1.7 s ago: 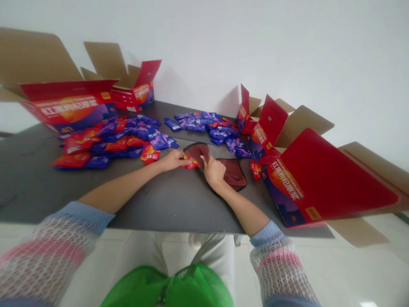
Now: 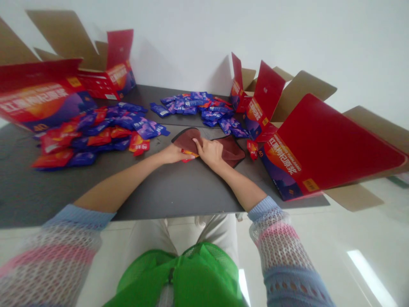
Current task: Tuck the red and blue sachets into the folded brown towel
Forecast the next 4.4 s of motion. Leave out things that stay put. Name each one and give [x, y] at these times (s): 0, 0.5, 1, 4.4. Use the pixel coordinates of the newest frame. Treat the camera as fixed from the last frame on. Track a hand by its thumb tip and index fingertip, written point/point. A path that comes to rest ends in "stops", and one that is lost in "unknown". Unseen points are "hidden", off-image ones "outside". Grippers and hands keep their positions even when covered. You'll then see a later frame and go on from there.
brown towel: [211, 148] [213, 145] [218, 143] [227, 155]
left hand: [194, 158]/[196, 152] [193, 156]/[192, 153] [193, 157]/[188, 155] unknown
right hand: [193, 140]/[201, 145] [199, 139]/[199, 134] [211, 132]/[211, 132] [203, 145]/[204, 142]

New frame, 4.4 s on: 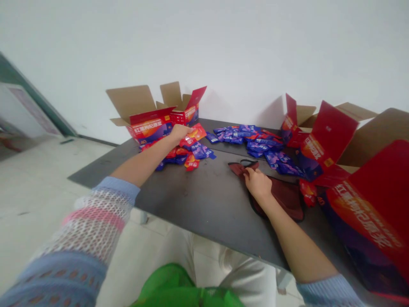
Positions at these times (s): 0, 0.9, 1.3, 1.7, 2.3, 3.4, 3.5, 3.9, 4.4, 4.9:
brown towel: [272, 189] [269, 190] [270, 190] [268, 190] [264, 189] [249, 183] [249, 187] [248, 185] [258, 182] [245, 188]
blue sachet: [212, 137] [212, 137] [212, 137] [212, 137] [212, 137] hidden hidden hidden [238, 181] hidden
right hand: [246, 173]/[246, 170] [245, 173]/[245, 170] [244, 174]/[245, 171] [244, 175]/[244, 171] [241, 174]/[243, 172] [259, 164]/[246, 160] [251, 164]/[241, 162] [243, 165]/[242, 165] [258, 162]/[255, 166] [238, 167]/[239, 167]

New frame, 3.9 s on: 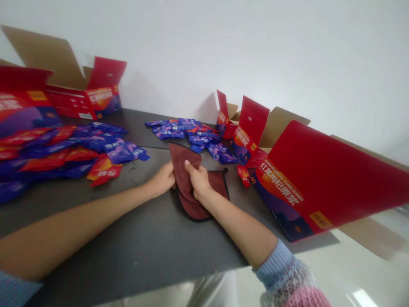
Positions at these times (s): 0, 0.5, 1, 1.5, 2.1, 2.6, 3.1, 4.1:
brown towel: [194, 183] [204, 177] [191, 188] [196, 183] [190, 192] [188, 186] [192, 189] [190, 186]
blue sachet: hidden [184, 180] hidden hidden [186, 149] hidden hidden hidden
left hand: [179, 174]/[188, 163] [184, 176]/[191, 166] [177, 174]/[177, 178] [180, 171]/[188, 168] [177, 164]/[181, 160] [180, 169]/[185, 163] [175, 174]/[182, 174] [177, 183]/[179, 178]
right hand: [186, 160]/[185, 161] [201, 155]/[199, 160] [179, 164]/[181, 164] [193, 156]/[189, 161] [174, 169]/[178, 174] [179, 163]/[180, 165] [181, 164]/[184, 160] [189, 155]/[192, 152]

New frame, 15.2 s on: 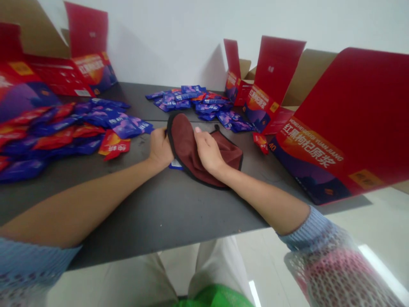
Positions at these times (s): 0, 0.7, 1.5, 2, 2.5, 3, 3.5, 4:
brown towel: [203, 153] [210, 155] [208, 157] [209, 161] [211, 159] [211, 158] [212, 158] [217, 157]
blue sachet: [176, 163] [181, 152] [174, 146] [172, 132] [177, 135] [178, 133] [178, 134] [187, 153]
left hand: [176, 128]/[176, 140] [182, 139]/[178, 151] [169, 122]/[169, 144] [164, 117]/[163, 142] [172, 117]/[168, 143] [172, 117]/[170, 141] [173, 117]/[168, 146] [191, 131]/[181, 156]
right hand: [193, 132]/[187, 143] [185, 135]/[197, 152] [173, 147]/[188, 156] [166, 162]/[193, 167] [172, 159]/[201, 165] [173, 159]/[196, 164] [177, 150]/[198, 161] [199, 129]/[205, 150]

